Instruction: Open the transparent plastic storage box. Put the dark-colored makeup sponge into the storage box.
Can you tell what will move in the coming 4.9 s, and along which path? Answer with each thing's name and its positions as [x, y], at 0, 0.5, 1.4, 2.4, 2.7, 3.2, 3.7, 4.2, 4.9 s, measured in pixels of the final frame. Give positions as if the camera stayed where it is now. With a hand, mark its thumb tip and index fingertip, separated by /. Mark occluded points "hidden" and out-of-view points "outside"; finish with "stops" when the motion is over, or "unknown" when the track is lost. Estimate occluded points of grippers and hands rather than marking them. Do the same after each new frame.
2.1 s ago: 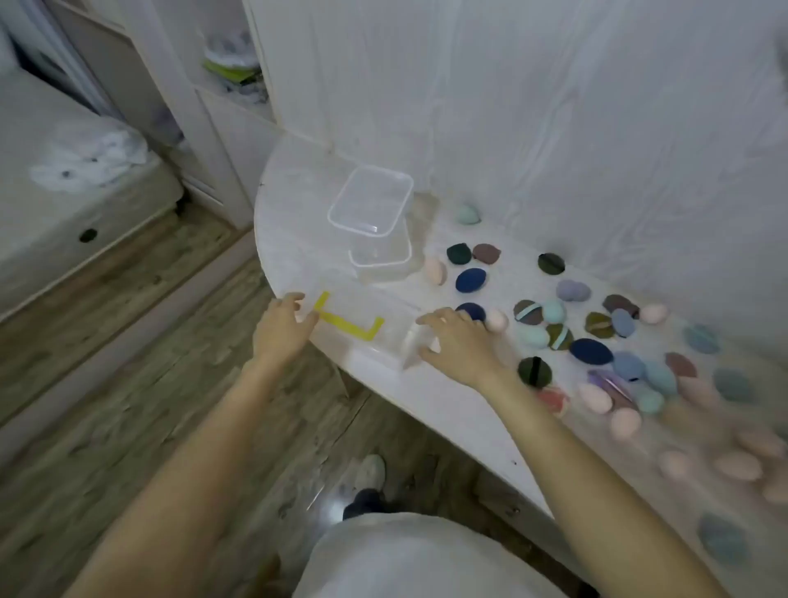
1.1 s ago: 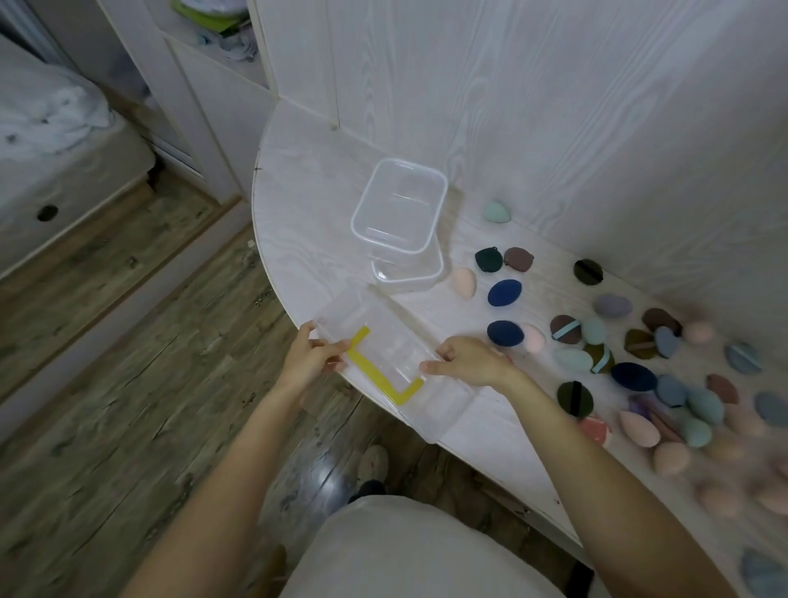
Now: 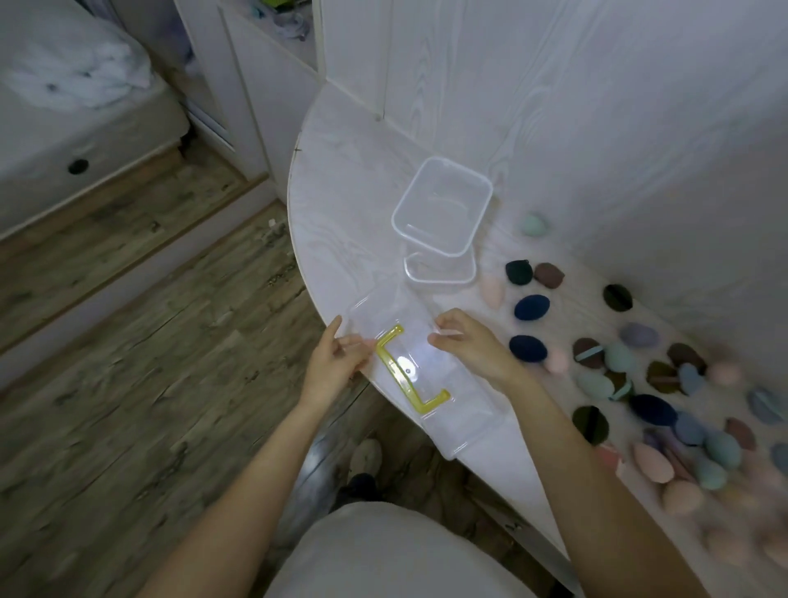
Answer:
clear storage box with yellow handle: [421, 370] [461, 380] [445, 314] stops
green puff with black strap: [617, 297] [617, 297] [617, 297] [617, 297] [617, 297] [617, 297] [614, 305] [540, 331] [361, 338]
green puff with black strap: [590, 424] [590, 424] [590, 424] [590, 424] [590, 424] [611, 414] [616, 402] [585, 393] [427, 335]
left hand: [370, 345]/[344, 316] [483, 437]/[447, 358] [398, 255]/[409, 240] [498, 335]/[517, 319] [579, 366]/[589, 349] [602, 325]/[606, 304] [620, 298]/[616, 289] [537, 327]/[554, 322] [354, 332]/[368, 334]
right hand: [428, 334]/[434, 327] [483, 372]/[483, 374] [484, 371]/[503, 342] [533, 387]/[537, 378] [617, 440]/[614, 441] [607, 442]/[622, 417] [629, 411]/[632, 388] [603, 395]/[607, 386] [436, 340]/[444, 327]

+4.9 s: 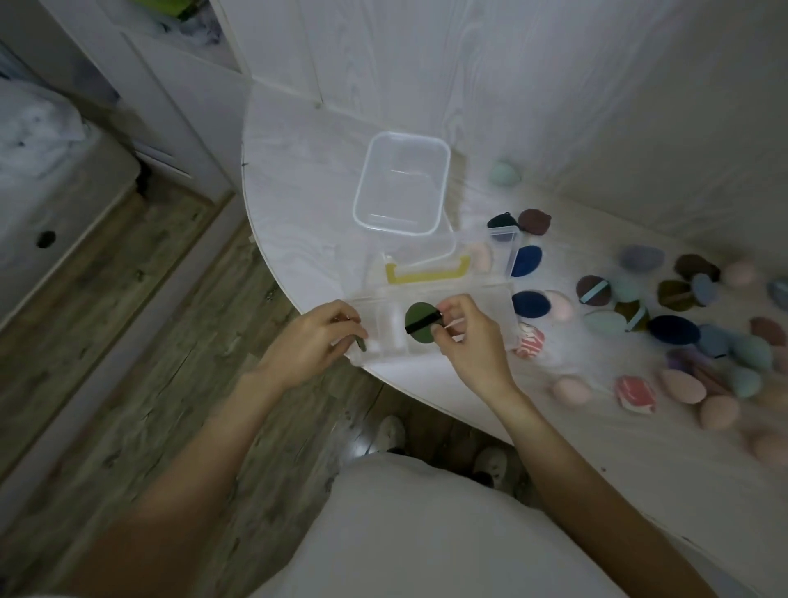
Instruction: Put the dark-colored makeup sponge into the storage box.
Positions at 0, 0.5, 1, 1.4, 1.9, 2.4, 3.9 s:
green puff with black strap: [424, 322] [379, 320] [362, 345] [371, 338] stops
dark teal puff: [502, 227] [502, 227] [502, 227] [502, 227] [503, 225] [532, 220] [368, 343]
left hand: [349, 339]/[364, 338] [357, 361]/[359, 343] [361, 366]/[357, 329] [371, 365]/[360, 326] [389, 357]/[366, 332] [391, 358]/[370, 331] [354, 338]/[355, 322]
right hand: [432, 326]/[437, 310] [386, 327]/[391, 306] [366, 336]/[368, 318] [417, 310]/[424, 303] [516, 223]/[518, 211] [539, 223]/[541, 213] [364, 325]/[369, 316]

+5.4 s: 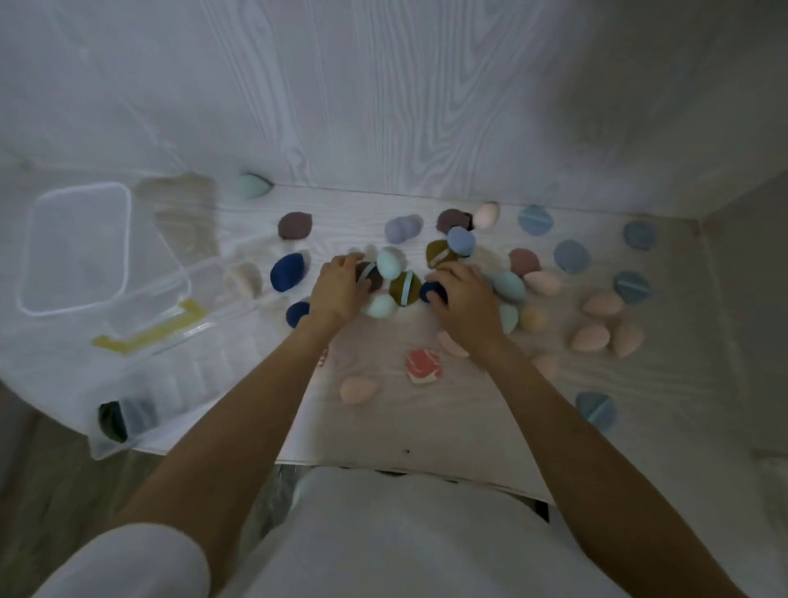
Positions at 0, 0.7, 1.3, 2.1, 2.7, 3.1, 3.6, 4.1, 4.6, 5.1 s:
clear storage box with yellow handle: [172, 364] [172, 364] [172, 364] [172, 364] [167, 353] [175, 356] [205, 330] stops
brown puff with light blue strap: [368, 275] [366, 276] [122, 424] [128, 430] hidden hidden hidden hidden hidden hidden
olive puff with brown strap: [441, 254] [428, 249] [270, 355] [172, 381] [184, 379] [192, 378] stops
mauve-brown puff: [294, 226] [294, 226] [294, 226] [294, 226] [294, 226] [294, 226] [292, 226] [296, 238] [149, 368] [168, 381]
left hand: [368, 280]/[359, 256] [367, 280]/[358, 272] [101, 435]/[100, 422] [119, 437]/[139, 423] [153, 441]/[151, 391] [159, 432]/[162, 397] [189, 400]/[180, 376] [182, 402]/[177, 374] [142, 417]/[150, 400] [131, 412]/[147, 394]
right hand: [433, 293]/[433, 284] [426, 251]/[434, 250] [266, 360]/[266, 348] [153, 388]/[164, 368] [161, 402]/[165, 393] [205, 373]/[193, 370] [295, 227]/[296, 220] [289, 247]/[293, 241] [146, 384]/[156, 375] [169, 396]/[179, 392]

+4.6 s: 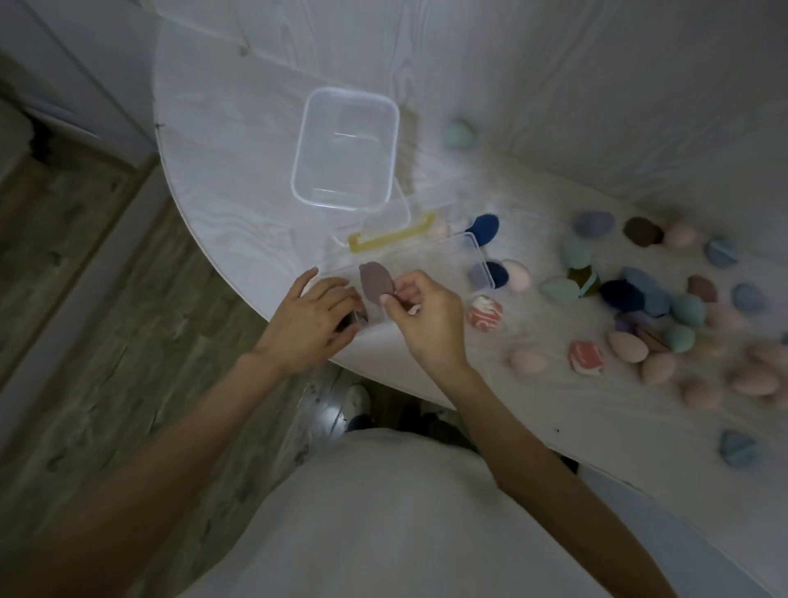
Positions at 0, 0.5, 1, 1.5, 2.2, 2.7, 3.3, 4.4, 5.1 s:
mauve-brown puff: [377, 282] [363, 298] [357, 294] [357, 294] [357, 294] [357, 294] hidden hidden hidden
olive puff with light blue strap: [584, 281] [584, 281] [584, 281] [592, 280] [605, 278] [472, 283] [354, 295] [319, 302] [319, 296]
mauve-brown puff: [640, 231] [640, 231] [640, 231] [640, 231] [630, 229] [553, 291] [410, 297] [362, 292] [369, 298]
left hand: [354, 325]/[353, 311] [347, 317]/[353, 305] [474, 273]/[480, 266] [583, 289]/[584, 282] [613, 280]/[600, 274] [472, 288]/[475, 275] [344, 295]/[354, 282] [310, 300]/[312, 285] [310, 293]/[313, 280]
right hand: [385, 296]/[393, 291] [369, 312]/[377, 312] [511, 309]/[501, 300] [649, 331]/[652, 339] [640, 234]/[637, 209] [561, 289]/[560, 286] [420, 299]/[423, 289] [377, 315]/[378, 308] [382, 316]/[382, 315]

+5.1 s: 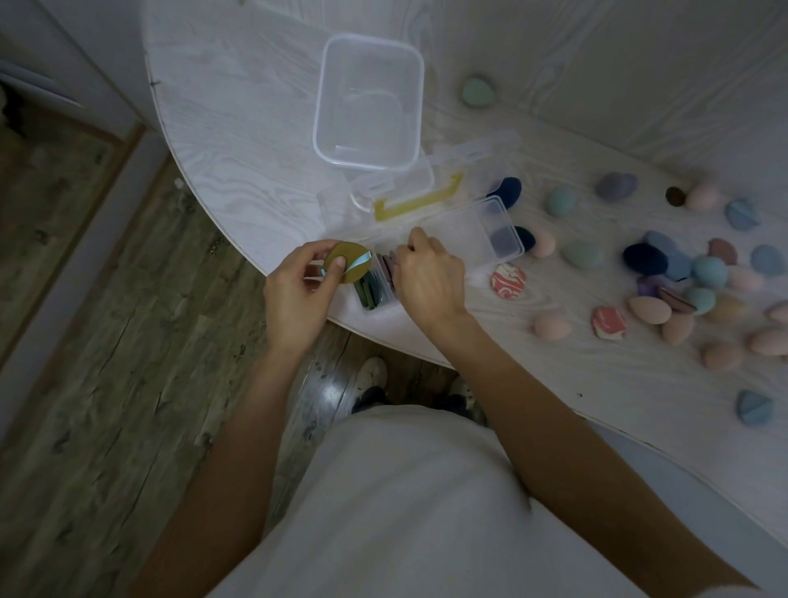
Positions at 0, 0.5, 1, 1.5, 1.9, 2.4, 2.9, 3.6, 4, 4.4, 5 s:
olive puff with light blue strap: [347, 261] [357, 260] [434, 258] [430, 246] [415, 265] [425, 268] stops
purple puff with brown strap: [654, 286] [654, 286] [654, 286] [654, 286] [654, 286] [654, 286] [658, 270] [665, 240] [484, 253] [464, 251] [435, 247]
left hand: [339, 258]/[341, 245] [348, 255]/[350, 242] [422, 238]/[433, 227] [415, 279]/[412, 270] [412, 280]/[405, 269] [431, 292]/[412, 268] [471, 282]/[465, 259] [479, 273]/[476, 258] [425, 285]/[410, 264] [424, 282]/[423, 255] [410, 277]/[405, 271]
right hand: [407, 284]/[409, 282] [401, 276]/[403, 272] [453, 256]/[455, 242] [443, 252]/[440, 247] [428, 279]/[431, 282] [538, 273]/[527, 264] [646, 287]/[670, 283] [662, 230]/[670, 229] [490, 256]/[494, 244] [469, 255]/[473, 247] [440, 254]/[444, 256]

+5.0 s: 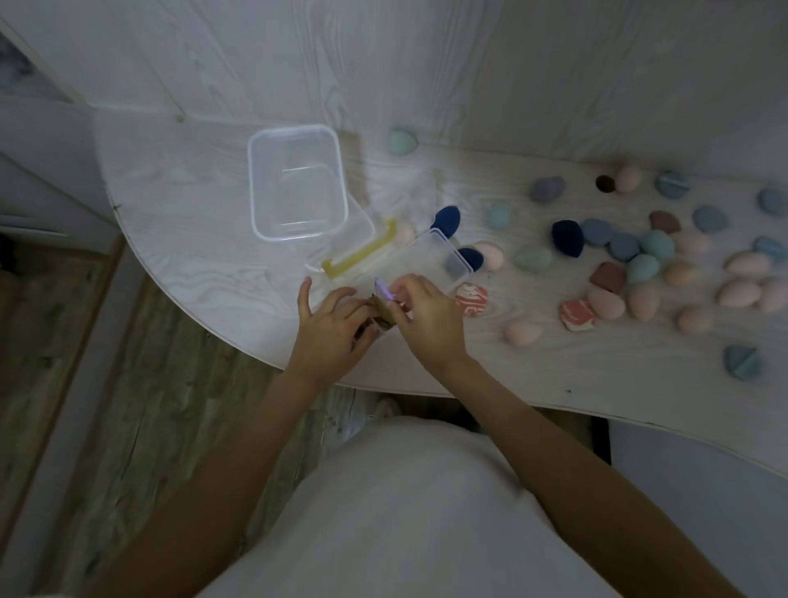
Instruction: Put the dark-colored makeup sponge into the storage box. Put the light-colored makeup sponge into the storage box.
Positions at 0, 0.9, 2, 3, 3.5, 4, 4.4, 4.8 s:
clear storage box with yellow handle: [382, 266] [377, 266] [382, 269] [381, 270] [373, 280] stops
purple puff with brown strap: [384, 291] [366, 305] [374, 305] [380, 300] [386, 302] stops
red and white patterned puff: [577, 314] [577, 314] [577, 314] [577, 314] [577, 314] [580, 314] [581, 311] [557, 280]
dusty pink puff: [608, 276] [608, 276] [608, 276] [608, 276] [608, 276] [608, 276] [601, 266] [594, 254]
left hand: [372, 322]/[368, 317] [366, 317]/[356, 299] [360, 318]/[359, 299] [365, 318]/[366, 296] [583, 300]/[590, 286] [584, 324]/[565, 297] [583, 313]/[567, 301] [543, 282]/[554, 273]
right hand: [391, 295]/[396, 296] [380, 320]/[377, 311] [387, 309]/[389, 313] [382, 302]/[384, 300] [638, 339]/[631, 327] [708, 267]/[693, 256] [612, 261]/[598, 255] [602, 250]/[592, 246]

